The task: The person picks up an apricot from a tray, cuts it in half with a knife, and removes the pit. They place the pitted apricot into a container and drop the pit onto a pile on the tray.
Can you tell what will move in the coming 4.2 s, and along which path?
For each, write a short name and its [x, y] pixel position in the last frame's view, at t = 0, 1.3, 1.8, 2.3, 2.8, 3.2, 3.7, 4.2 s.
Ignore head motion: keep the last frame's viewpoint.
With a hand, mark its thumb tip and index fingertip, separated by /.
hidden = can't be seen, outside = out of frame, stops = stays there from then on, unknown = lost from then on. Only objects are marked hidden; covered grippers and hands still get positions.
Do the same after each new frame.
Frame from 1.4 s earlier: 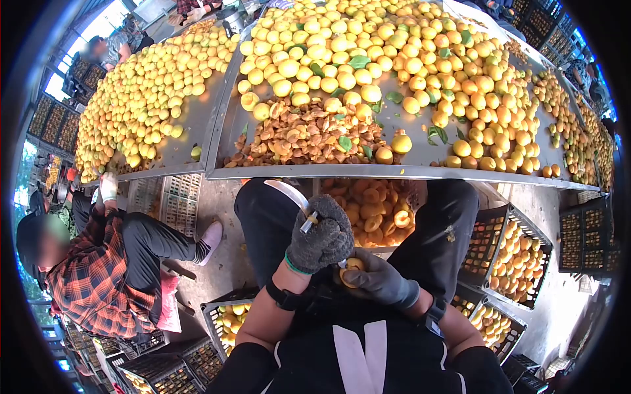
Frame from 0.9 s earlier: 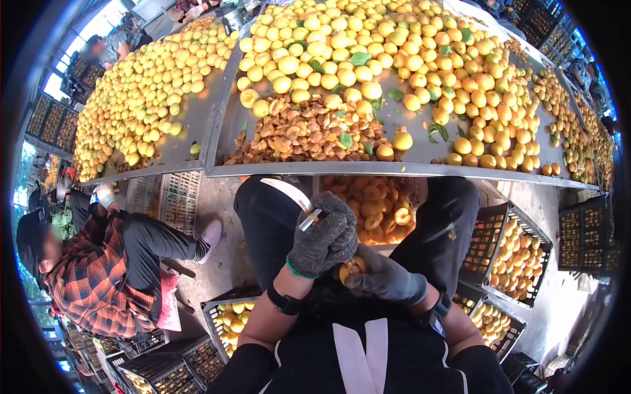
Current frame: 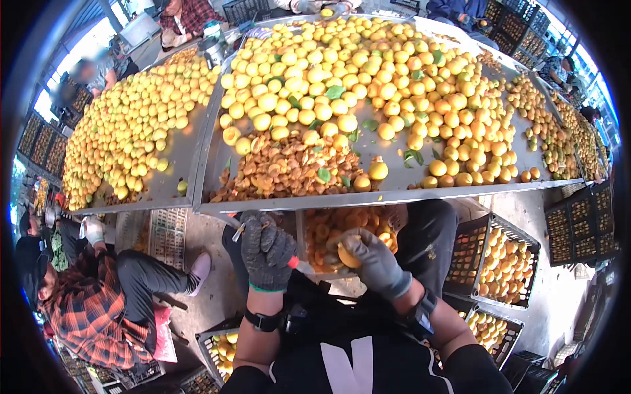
curved knife with red handle: [243, 229] [304, 228] [340, 251] [344, 260] [342, 271] [342, 274] [344, 274] [345, 265]
yellow apricot: [379, 170] [390, 161] [364, 248] [365, 253] [359, 267] [359, 269] [358, 270] [365, 258]
left hand: [251, 223]/[258, 226] [322, 232]/[322, 234] [345, 265]/[343, 257] [349, 272]/[342, 260] [344, 277]/[340, 262] [342, 283]/[340, 246] [342, 284]/[337, 242] [351, 279]/[338, 240]
right hand: [350, 240]/[339, 241] [397, 155]/[377, 156] [365, 229]/[347, 230] [377, 254]/[361, 242] [352, 285]/[352, 251] [349, 287]/[351, 256] [347, 288]/[352, 256] [353, 274]/[357, 244]

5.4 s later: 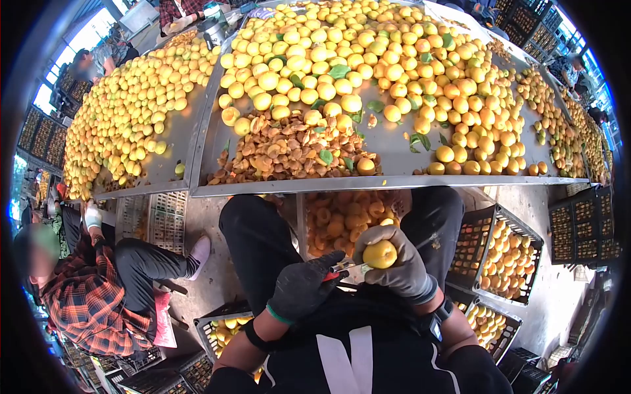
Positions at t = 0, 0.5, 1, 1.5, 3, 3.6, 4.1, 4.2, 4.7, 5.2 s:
curved knife with red handle: [340, 268] [340, 262] [347, 257] [346, 249] [334, 232] [323, 269] [312, 265] [316, 265] [324, 263] [327, 240]
yellow apricot: [380, 254] [369, 256] [368, 241] [363, 237] [353, 243] [339, 273] [344, 272] [339, 267] [341, 261] [342, 247]
left hand: [339, 278]/[340, 254] [326, 267]/[335, 247] [348, 265]/[344, 242] [347, 258]/[340, 237] [358, 262]/[336, 221] [356, 278]/[346, 246] [357, 282]/[346, 246] [357, 279]/[347, 243] [356, 276]/[349, 243] [357, 265]/[353, 229]
right hand: [367, 284]/[371, 243] [350, 278]/[364, 248] [363, 261]/[363, 220] [369, 242]/[358, 215] [368, 258]/[355, 229] [357, 271]/[341, 237] [365, 270]/[332, 250] [355, 257]/[329, 238] [356, 250]/[339, 237] [351, 246]/[341, 233]

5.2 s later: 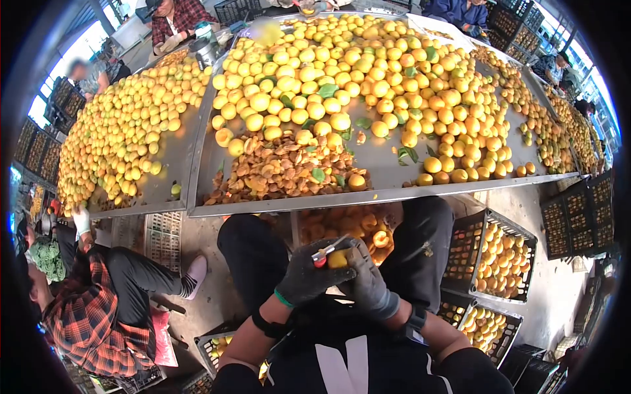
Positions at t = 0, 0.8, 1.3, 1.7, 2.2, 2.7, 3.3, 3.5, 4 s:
curved knife with red handle: [323, 253] [315, 246] [309, 251] [295, 254] [334, 275] [338, 279] [338, 283] [338, 276] [332, 271]
yellow apricot: [338, 259] [340, 258] [341, 263] [356, 255] [372, 258] [368, 268] [364, 271] [363, 267] [354, 262]
left hand: [354, 275]/[348, 242] [349, 265]/[348, 244] [347, 273]/[346, 247] [329, 272]/[325, 243] [346, 284]/[338, 255] [345, 286]/[337, 271] [333, 288]/[336, 271] [332, 282]/[336, 265] [335, 275]/[337, 258]
right hand: [347, 258]/[336, 246] [328, 278]/[342, 243] [354, 262]/[339, 252] [361, 268]/[349, 234] [363, 280]/[359, 245] [358, 289]/[359, 254] [356, 293]/[354, 259] [352, 288]/[354, 256] [345, 280]/[345, 242]

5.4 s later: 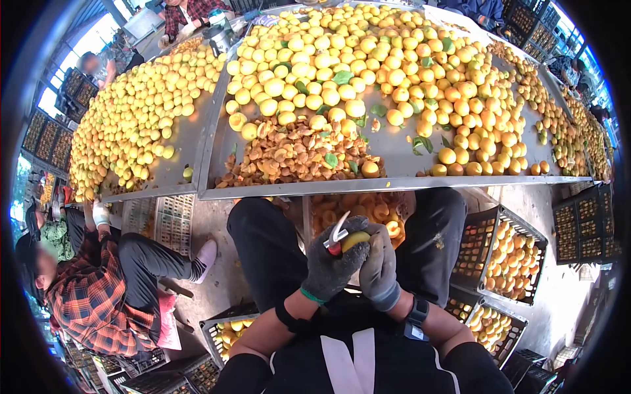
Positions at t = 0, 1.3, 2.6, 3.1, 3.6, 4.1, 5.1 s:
curved knife with red handle: [334, 238] [321, 232] [352, 264] [350, 266] [346, 255] [354, 250] [358, 250]
yellow apricot: [355, 241] [348, 237] [392, 244] [384, 250] [374, 243] [374, 235] [378, 232]
left hand: [367, 250]/[361, 223] [363, 239]/[357, 217] [359, 273]/[353, 254] [348, 274]/[347, 258] [348, 262]/[350, 244] [354, 252]/[353, 230] [359, 247]/[368, 209]
right hand: [374, 237]/[356, 228] [370, 228]/[347, 222] [381, 267]/[387, 230] [366, 273]/[377, 238] [361, 263]/[365, 224] [363, 249]/[370, 216] [367, 241]/[377, 216]

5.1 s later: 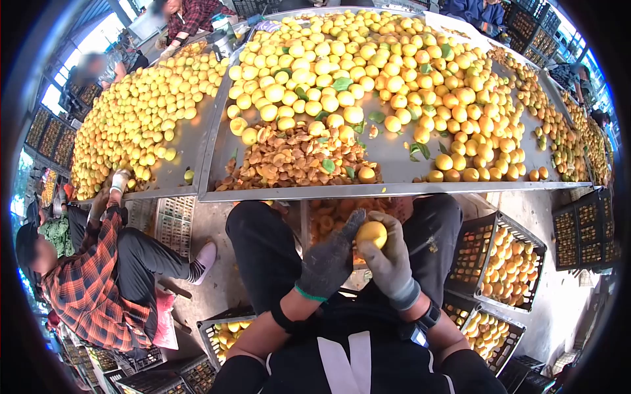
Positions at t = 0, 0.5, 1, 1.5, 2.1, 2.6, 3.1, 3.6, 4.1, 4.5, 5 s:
curved knife with red handle: [351, 254] [353, 254] [352, 221] [247, 186] [264, 181] [312, 227] [339, 248] [341, 240] [338, 232] [342, 237] [337, 247]
yellow apricot: [371, 235] [371, 245] hidden hidden [322, 219] [358, 217] [363, 234] [359, 230] [353, 224] [356, 226] [362, 233]
left hand: [353, 251]/[361, 213] [355, 257]/[364, 225] [350, 229]/[352, 209] [267, 194]/[267, 168] [282, 188]/[284, 167] [326, 240]/[323, 208] [337, 253]/[334, 234] [331, 251]/[330, 237] [336, 246]/[334, 231] [336, 253]/[336, 240] [330, 255]/[330, 240]
right hand: [359, 245]/[370, 221] [362, 254]/[370, 227] [361, 237]/[363, 224] [333, 211]/[332, 200] [325, 212]/[315, 209] [375, 213]/[357, 204] [378, 237]/[360, 219] [367, 237]/[359, 215] [358, 229]/[351, 213] [356, 228]/[350, 213] [377, 231]/[358, 223]

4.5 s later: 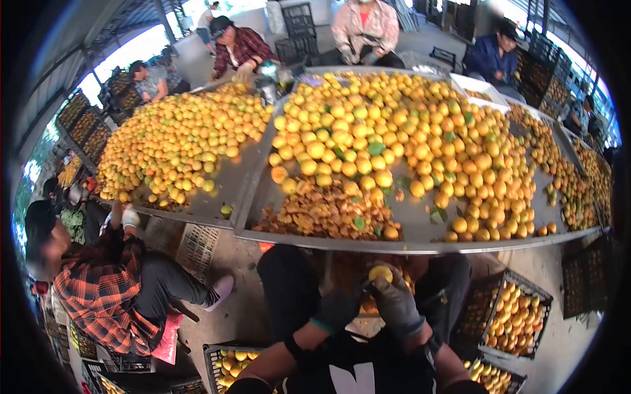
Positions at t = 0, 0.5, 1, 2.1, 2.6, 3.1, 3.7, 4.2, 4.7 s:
curved knife with red handle: [365, 286] [361, 293] [369, 291] [366, 290] [354, 288] [357, 289] [360, 289] [351, 280] [352, 269]
yellow apricot: [381, 276] [385, 282] [377, 287] [377, 287] [370, 291] [380, 288] [376, 292] [377, 284] [371, 297]
left hand: [358, 299]/[359, 288] [354, 299]/[356, 286] [352, 295]/[357, 283] [369, 299]/[376, 273] [372, 305]/[365, 269] [385, 300]/[382, 277] [383, 304]/[381, 278] [374, 285]/[378, 270] [368, 277]/[357, 255]
right hand: [382, 277]/[377, 265] [398, 281]/[382, 274] [375, 292]/[376, 276] [372, 294]/[378, 274] [376, 293]/[367, 284] [393, 285]/[379, 277] [386, 286]/[376, 287] [388, 282]/[379, 272] [384, 298]/[372, 294]

